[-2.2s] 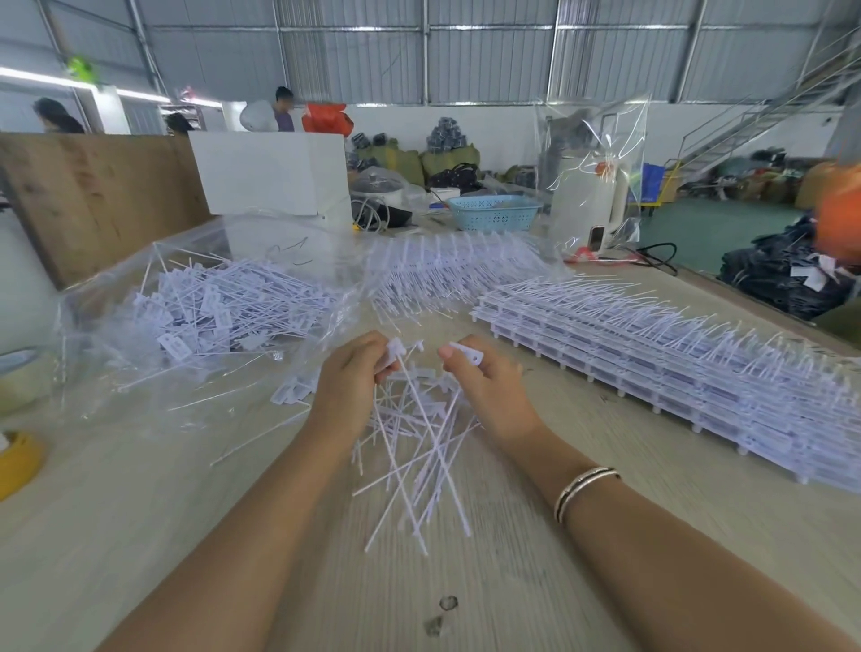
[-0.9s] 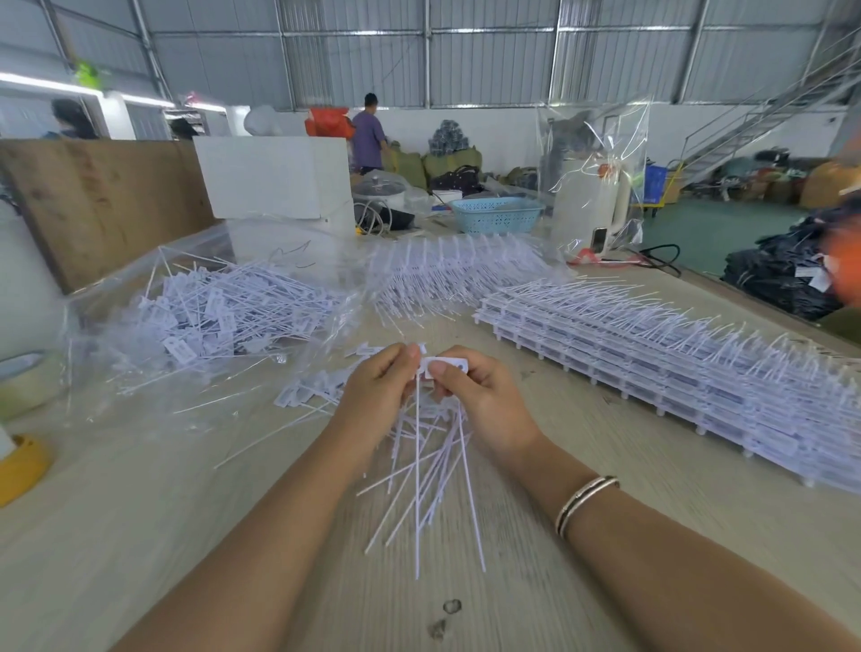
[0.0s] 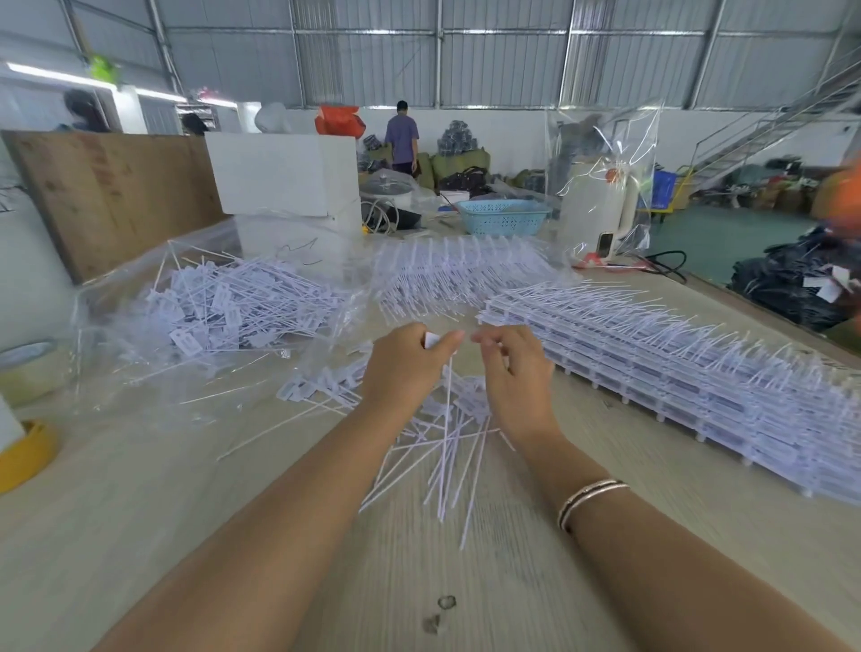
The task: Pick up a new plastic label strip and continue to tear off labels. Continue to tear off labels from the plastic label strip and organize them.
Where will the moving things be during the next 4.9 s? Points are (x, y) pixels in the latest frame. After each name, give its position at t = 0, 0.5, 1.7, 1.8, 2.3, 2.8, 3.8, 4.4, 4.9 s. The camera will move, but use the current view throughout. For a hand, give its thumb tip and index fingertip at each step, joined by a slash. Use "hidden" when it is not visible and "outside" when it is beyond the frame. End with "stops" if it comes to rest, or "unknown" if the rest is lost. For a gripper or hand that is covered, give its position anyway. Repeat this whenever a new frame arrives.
white plastic label strip: hidden hidden hidden hidden hidden hidden (628, 388) (523, 375) (430, 429)
white plastic label strip: hidden hidden hidden hidden hidden hidden hidden (608, 418) (531, 404)
small pile of loose white labels: (417, 410) (402, 408) (373, 398) (376, 393) (380, 396) (361, 381) (336, 388) stops
left hand: (459, 324)/(422, 356) (393, 393)/(356, 376) (306, 396)/(298, 396) (337, 383)/(327, 390) (360, 380)/(325, 386) (357, 411)/(334, 366) (455, 429)/(462, 428) (488, 357)/(504, 359) (427, 347)/(436, 349)
right hand: (488, 336)/(471, 335) (396, 406)/(460, 374) (428, 383)/(449, 381) (419, 397)/(429, 399) (428, 405)/(431, 424) (493, 367)/(463, 370) (573, 357)/(563, 348) (500, 376)/(486, 350) (517, 397)/(494, 364)

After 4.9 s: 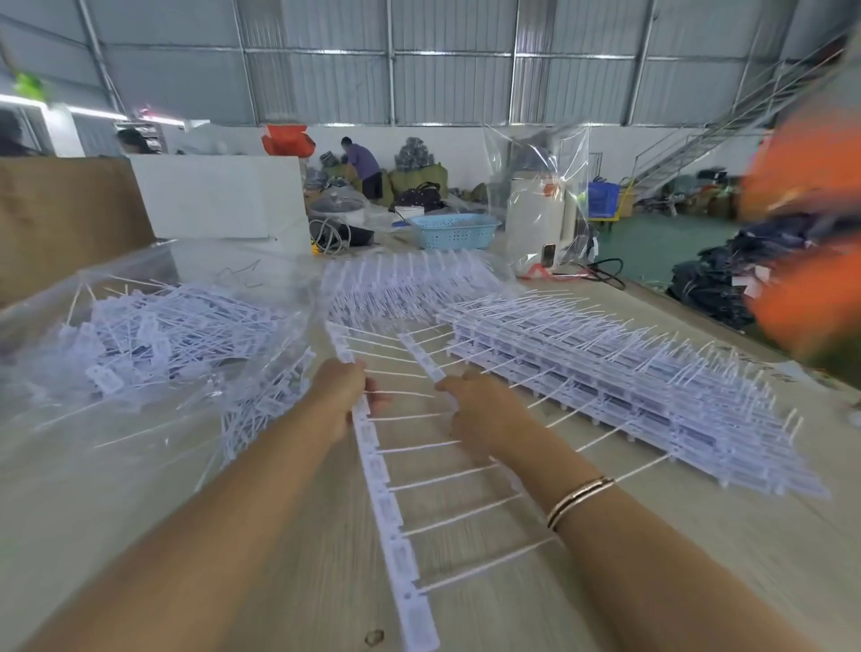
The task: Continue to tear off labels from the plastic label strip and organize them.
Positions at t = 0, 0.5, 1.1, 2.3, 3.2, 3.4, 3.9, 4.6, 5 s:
white plastic label strip: (370, 450) (240, 427) (208, 388) (265, 432) (257, 442) (256, 453) (266, 466) (228, 465) (232, 461)
white plastic label strip: (471, 417) (509, 408) (556, 358) (526, 383) (514, 399) stops
white plastic label: hidden hidden hidden hidden (415, 405) (413, 410) (399, 395) (459, 376) (398, 430)
left hand: (364, 366)/(374, 367) (305, 319)/(322, 336) (306, 366)/(290, 386) (362, 402)/(342, 422) (398, 404)/(394, 394) (391, 403)/(371, 434) (372, 377)/(376, 416) (354, 393)/(362, 395) (359, 421)/(376, 402)
right hand: (457, 411)/(433, 379) (453, 330)/(430, 307) (496, 333)/(458, 310) (484, 379)/(473, 343) (393, 400)/(409, 427) (396, 401)/(398, 429) (390, 379)/(379, 402) (460, 357)/(445, 366) (409, 370)/(395, 384)

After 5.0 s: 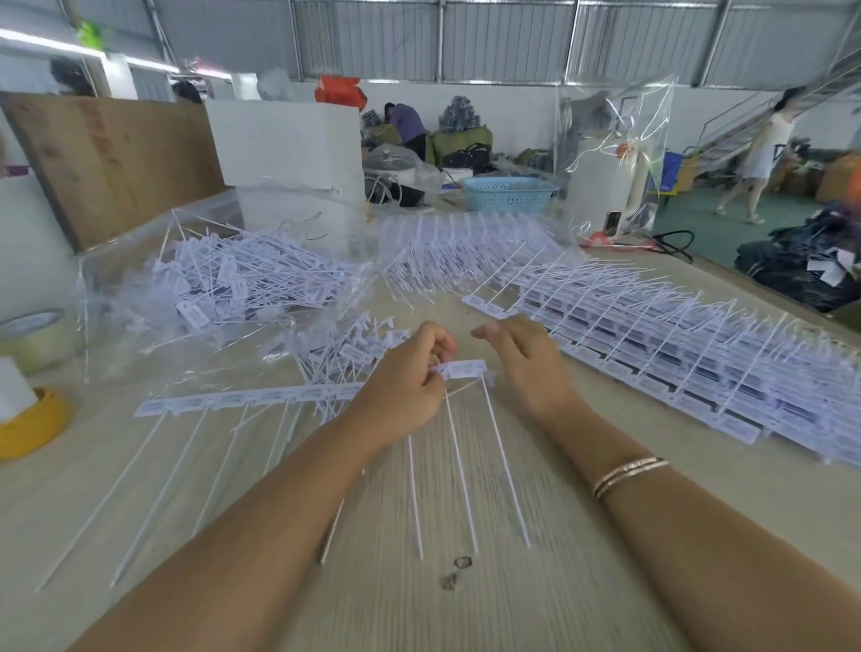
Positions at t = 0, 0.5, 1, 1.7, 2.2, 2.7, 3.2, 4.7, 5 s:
white plastic label strip: (323, 393) (336, 388) (328, 390) (316, 389) (344, 384) (337, 381) (333, 379) (371, 370) (371, 369)
white plastic label: hidden (490, 362) (499, 351) (500, 381) (500, 381) (500, 381) (500, 381) hidden hidden
white plastic label: hidden hidden hidden hidden (479, 362) (485, 364) (514, 335) hidden hidden
left hand: (437, 368)/(457, 350) (449, 376)/(448, 368) (449, 348)/(458, 362) (454, 370)/(437, 358) (434, 380)/(446, 359) (459, 367)/(452, 370) (437, 344)/(440, 347) (447, 358)/(439, 355) (449, 356)/(437, 370)
right hand: (487, 322)/(470, 336) (461, 354)/(468, 381) (472, 342)/(469, 363) (497, 325)/(504, 313) (480, 351)/(476, 376) (462, 359)/(458, 377) (502, 331)/(493, 344) (456, 356)/(462, 380) (455, 359)/(457, 374)

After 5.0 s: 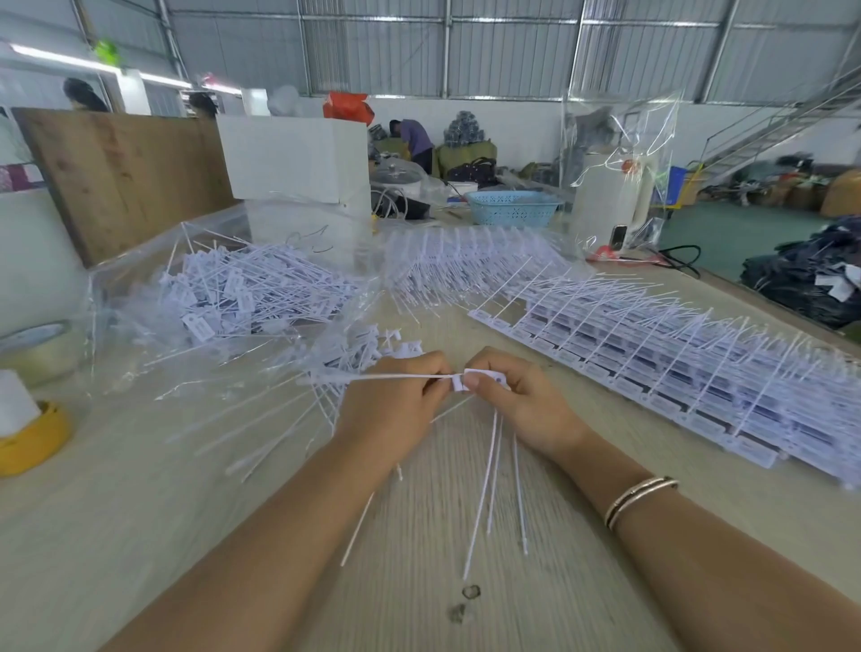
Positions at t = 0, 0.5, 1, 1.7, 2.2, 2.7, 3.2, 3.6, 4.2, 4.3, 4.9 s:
white plastic label strip: (377, 384) (363, 381) (388, 377) (378, 388) (344, 390) (387, 392) (403, 385) (409, 378) (377, 394) (384, 399) (413, 393)
white plastic label: hidden hidden (471, 368) (474, 373) (509, 356) hidden hidden hidden hidden hidden hidden
white plastic label: hidden hidden hidden hidden hidden (468, 379) (477, 371) (483, 361) hidden hidden hidden
left hand: (455, 372)/(443, 386) (444, 372)/(439, 372) (444, 364)/(441, 353) (430, 338)/(435, 380) (381, 345)/(403, 352) (440, 360)/(451, 361) (431, 345)/(429, 380) (433, 335)/(436, 384) (434, 359)/(418, 373) (445, 363)/(422, 377) (438, 357)/(410, 398)
right hand: (462, 375)/(464, 391) (477, 354)/(474, 346) (473, 361)/(475, 371) (448, 365)/(444, 371) (493, 354)/(496, 351) (468, 363)/(466, 385) (455, 371)/(457, 383) (461, 352)/(452, 364) (506, 342)/(521, 328) (502, 336)/(506, 322) (453, 377)/(458, 391)

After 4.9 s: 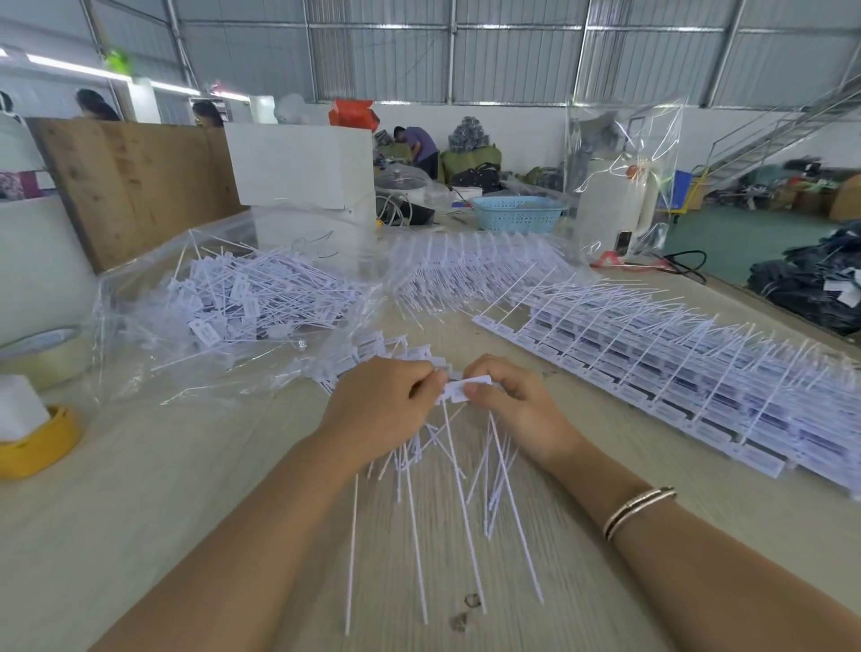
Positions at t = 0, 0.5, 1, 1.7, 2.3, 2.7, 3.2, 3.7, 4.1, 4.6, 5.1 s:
white plastic label strip: (417, 399) (408, 373) (410, 396) (437, 385) (441, 367) (392, 365) (449, 386) (451, 373) (455, 365) (433, 349) hidden
white plastic label: (472, 386) (513, 346) hidden hidden hidden hidden hidden hidden hidden hidden hidden
white plastic label: hidden hidden hidden (480, 381) (486, 363) (536, 348) hidden hidden hidden hidden hidden
white plastic label: hidden hidden hidden hidden hidden hidden (473, 386) (483, 377) (493, 365) (527, 342) hidden
left hand: (442, 364)/(413, 405) (416, 328)/(414, 378) (424, 370)/(432, 378) (441, 361)/(419, 394) (445, 344)/(458, 380) (383, 335)/(385, 377) (455, 379)/(460, 374) (439, 358)/(442, 375) (448, 358)/(451, 363) (426, 340)/(426, 344) (506, 329)/(481, 324)
right hand: (456, 384)/(461, 398) (491, 346)/(492, 361) (468, 356)/(463, 343) (458, 383)/(456, 390) (462, 355)/(454, 366) (519, 345)/(515, 356) (444, 391)/(454, 397) (462, 380)/(463, 388) (474, 358)/(463, 367) (522, 339)/(515, 354) (545, 336)/(529, 325)

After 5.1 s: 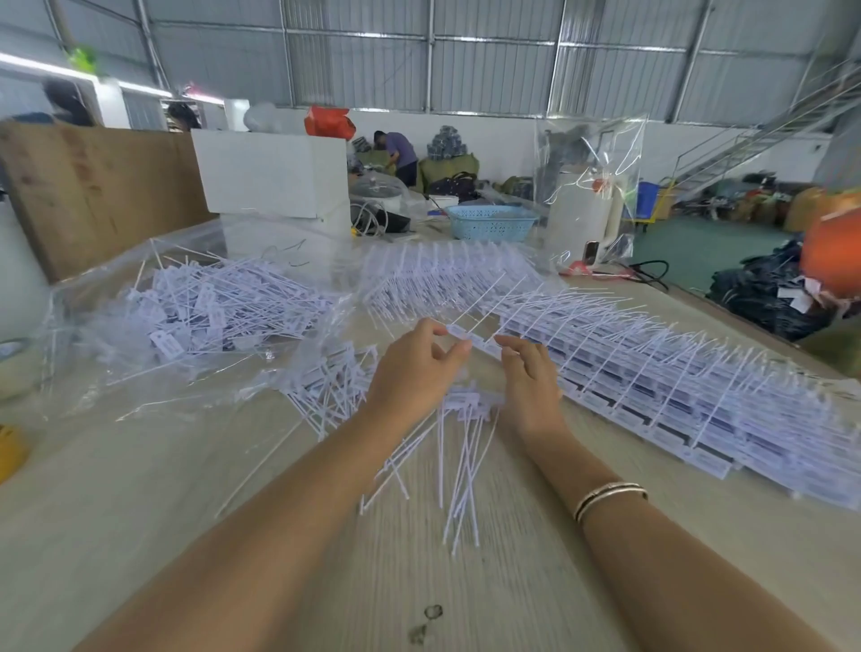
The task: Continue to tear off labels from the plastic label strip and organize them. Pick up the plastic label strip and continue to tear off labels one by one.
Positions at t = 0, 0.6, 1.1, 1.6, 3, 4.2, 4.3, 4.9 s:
white plastic label strip: (572, 391) (572, 391) (564, 404) (492, 425) (321, 412) (321, 423) (321, 421) (308, 423)
small pile of loose white labels: (350, 393) (338, 397) (304, 401) stops
left hand: (469, 341)/(447, 336) (403, 400)/(401, 368) (411, 380)/(403, 369) (439, 363)/(457, 376) (452, 369)/(443, 390) (431, 351)/(441, 385) (430, 349)/(442, 382) (426, 350)/(431, 388)
right hand: (509, 347)/(493, 336) (506, 365)/(488, 360) (512, 389)/(512, 358) (454, 380)/(443, 354) (465, 380)/(461, 387) (450, 369)/(447, 383) (451, 365)/(447, 381) (433, 376)/(417, 402)

